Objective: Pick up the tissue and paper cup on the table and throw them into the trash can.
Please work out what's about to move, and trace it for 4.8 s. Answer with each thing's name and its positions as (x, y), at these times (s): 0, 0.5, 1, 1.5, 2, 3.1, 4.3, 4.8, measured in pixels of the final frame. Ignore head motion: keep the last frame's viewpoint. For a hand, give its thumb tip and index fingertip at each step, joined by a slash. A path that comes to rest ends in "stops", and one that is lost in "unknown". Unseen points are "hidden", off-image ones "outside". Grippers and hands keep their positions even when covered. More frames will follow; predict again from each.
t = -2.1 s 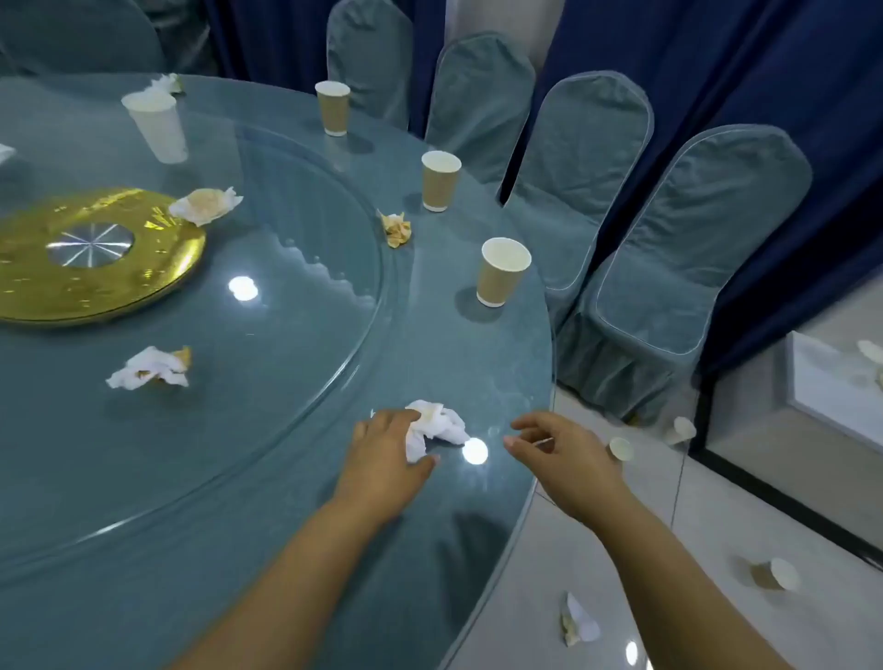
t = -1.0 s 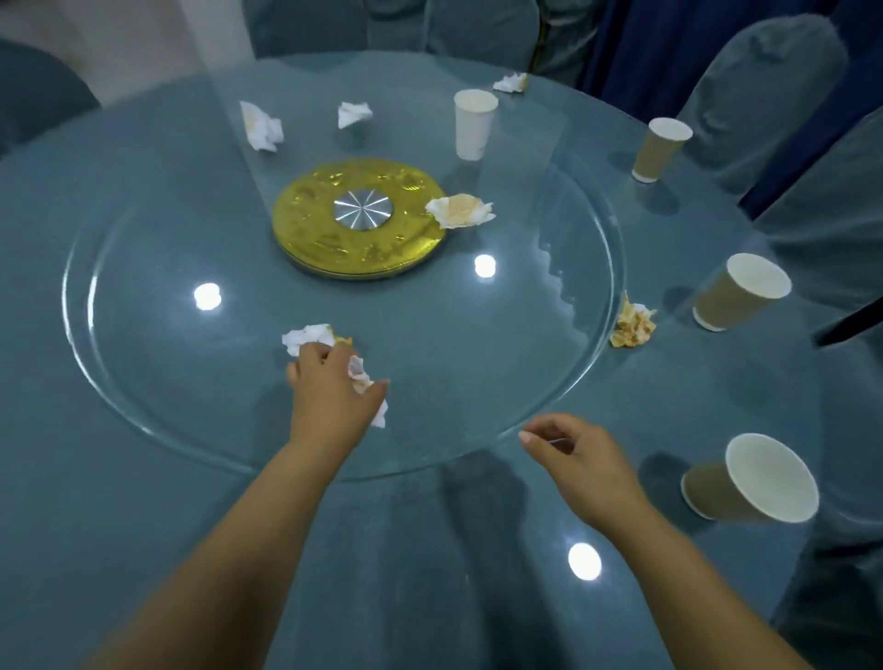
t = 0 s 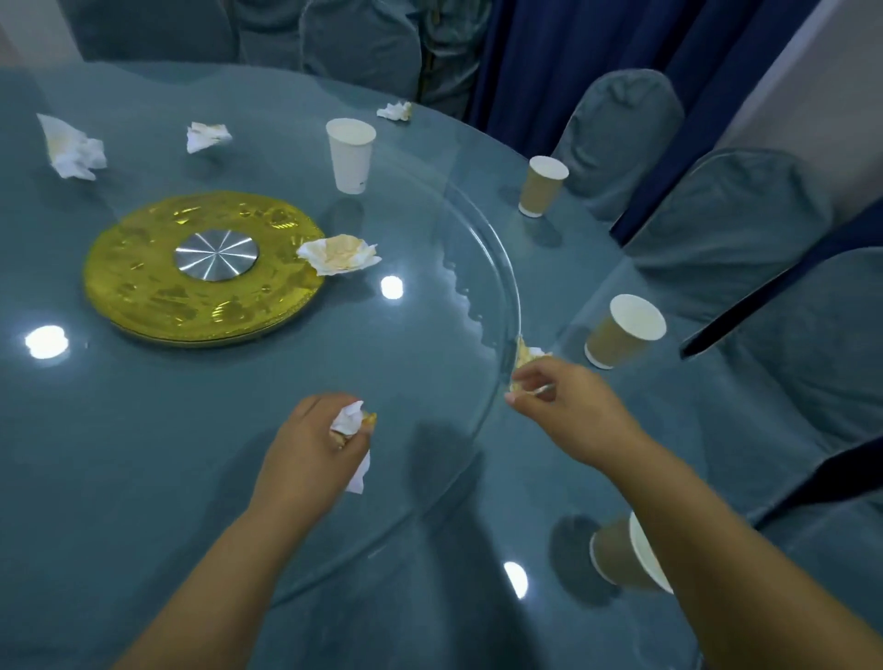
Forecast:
crumpled white tissue: (359, 470) (430, 413) (381, 310) (357, 299) (434, 378) outside hidden hidden
white tissue with brown stain: (350, 421) (415, 368) (375, 270) hidden hidden hidden hidden hidden
crumpled yellow-brown tissue: (527, 362) (522, 362) (485, 271) (458, 271) (518, 310) outside hidden hidden
white tissue with yellow center: (339, 254) (339, 254) (338, 250) (349, 271) (423, 348) outside hidden hidden
left hand: (368, 418)/(364, 408) (435, 370)/(418, 338) (385, 279)/(370, 249) (377, 263)/(354, 261) (455, 335)/(426, 361) outside unknown
right hand: (503, 395)/(511, 378) (519, 384)/(529, 349) (485, 274)/(487, 276) (459, 275)/(462, 275) (506, 308)/(518, 324) outside unknown

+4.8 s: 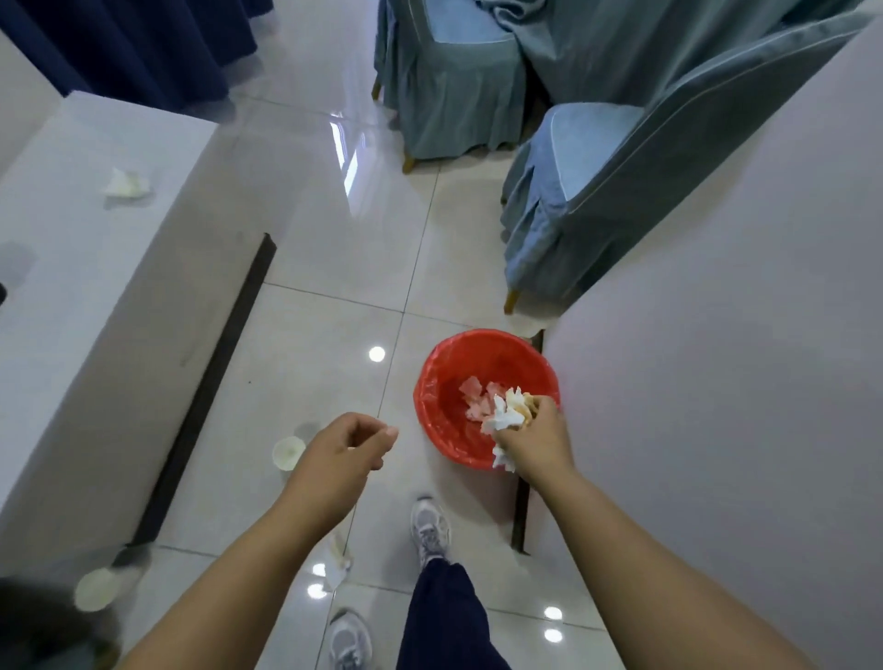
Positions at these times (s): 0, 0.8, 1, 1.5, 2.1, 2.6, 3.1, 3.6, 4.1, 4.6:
left hand: (390, 425)/(391, 431) (351, 402)/(353, 405) (212, 562)/(224, 555) unknown
right hand: (488, 431)/(518, 401) (461, 393)/(461, 387) (350, 487)/(349, 478) unknown

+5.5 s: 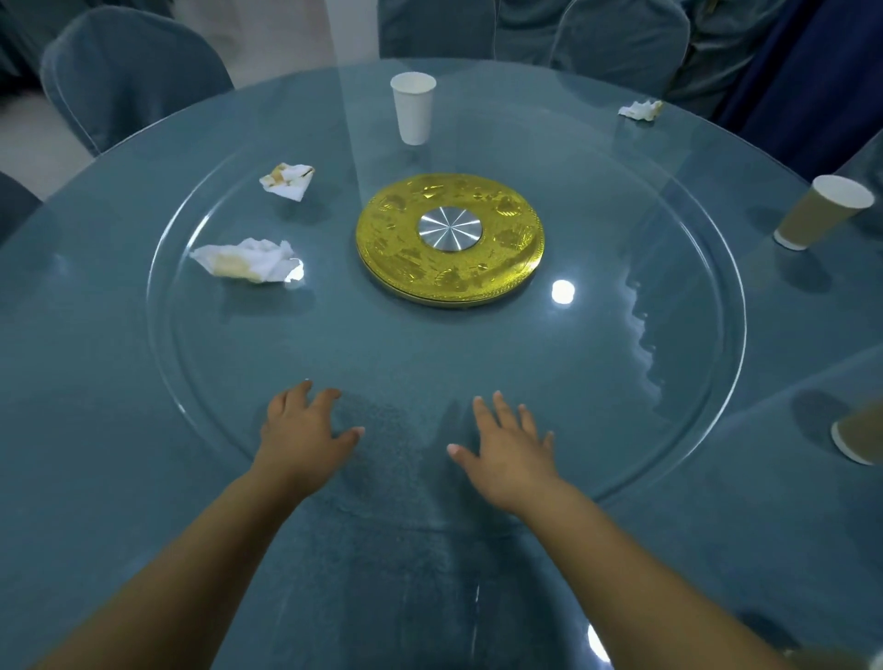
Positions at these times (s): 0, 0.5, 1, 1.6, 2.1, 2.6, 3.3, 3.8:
large white stained tissue: (248, 261) (248, 261) (408, 385) (392, 361) (417, 408) (284, 384) (251, 369) (494, 525)
small folded stained tissue: (287, 180) (287, 180) (287, 180) (357, 345) (401, 400) hidden hidden hidden
white paper cup: (414, 108) (414, 108) (414, 108) (414, 108) (414, 108) (414, 108) (346, 334) (650, 537)
left hand: (359, 423)/(333, 386) (372, 418)/(360, 376) (387, 419)/(398, 389) (368, 386)/(366, 379) (394, 410)/(419, 402) (309, 371)/(286, 386) (265, 381)/(262, 353) (513, 532)/(520, 508)
right hand: (453, 441)/(482, 394) (467, 439)/(506, 385) (464, 454)/(509, 404) (473, 428)/(510, 386) (446, 397)/(473, 368) (348, 342)/(379, 302) (308, 342)/(360, 274) (648, 572)/(741, 502)

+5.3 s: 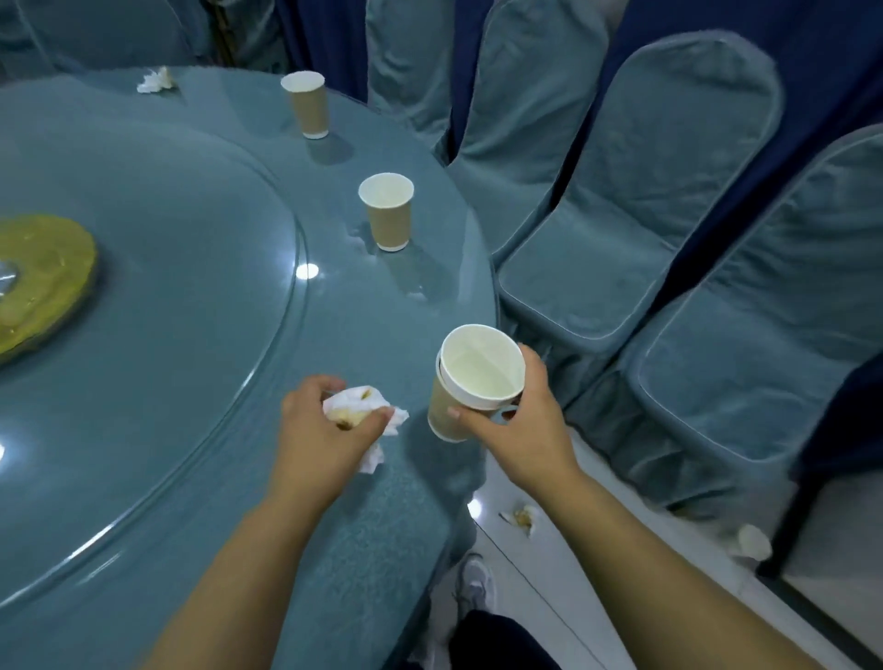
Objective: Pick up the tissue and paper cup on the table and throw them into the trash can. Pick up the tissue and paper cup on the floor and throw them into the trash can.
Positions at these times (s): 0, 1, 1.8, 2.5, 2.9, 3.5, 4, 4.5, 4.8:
large white stained tissue: (363, 414) outside outside hidden hidden hidden hidden hidden hidden
white paper cup: (480, 370) outside outside outside outside outside hidden hidden hidden
brown paper cup: (458, 409) outside hidden hidden hidden hidden hidden hidden hidden
left hand: (385, 411)/(348, 388) outside unknown
right hand: (449, 413)/(497, 346) outside unknown

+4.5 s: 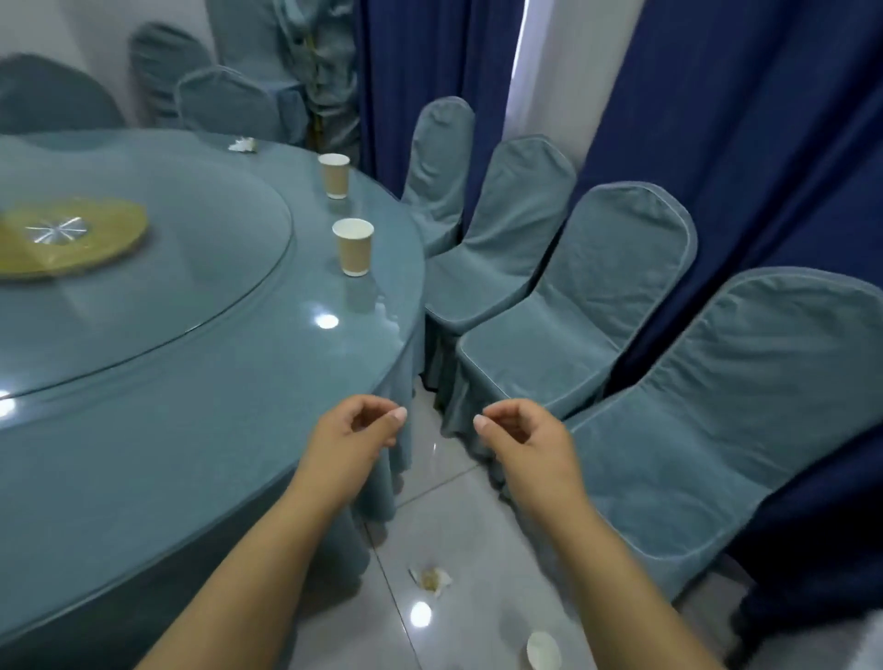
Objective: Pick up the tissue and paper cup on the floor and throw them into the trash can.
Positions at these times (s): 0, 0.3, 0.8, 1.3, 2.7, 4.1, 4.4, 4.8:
brown paper cup: (353, 246) (353, 246) (353, 246) (354, 241) (305, 182) (272, 157) (250, 146) (238, 146)
brown paper cup: (334, 175) (334, 175) (334, 175) (334, 175) (336, 168) (266, 127) (241, 118) (230, 118)
left hand: (402, 409)/(402, 412) (398, 345)/(398, 346) (369, 257)/(363, 254) (386, 231)/(331, 203) (328, 141)/(282, 145) (291, 120)/(250, 107) (266, 111)/(226, 97) (253, 112)/(215, 97)
right hand: (474, 419)/(479, 419) (463, 326)/(468, 325) (412, 248)/(416, 247) (414, 218)/(418, 218) (333, 162)/(336, 141) (294, 123)/(296, 127) (270, 135)/(269, 131) (246, 145)/(236, 133)

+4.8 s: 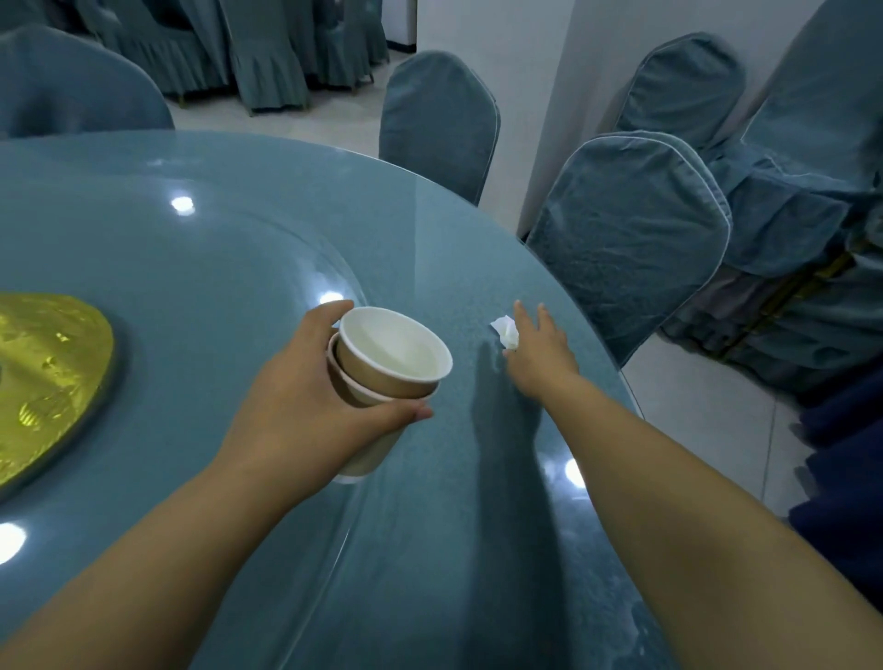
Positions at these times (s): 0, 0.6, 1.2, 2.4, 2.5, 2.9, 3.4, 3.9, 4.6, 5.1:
small white and yellow tissue: (506, 332) (407, 481) hidden hidden hidden hidden hidden hidden hidden hidden
brown paper cup: (367, 426) outside hidden hidden hidden hidden hidden hidden hidden hidden
brown paper cup: (392, 358) (83, 601) hidden hidden hidden hidden hidden hidden hidden hidden
left hand: (428, 414)/(363, 300) outside unknown
right hand: (510, 349)/(520, 308) (422, 490)/(417, 477) unknown

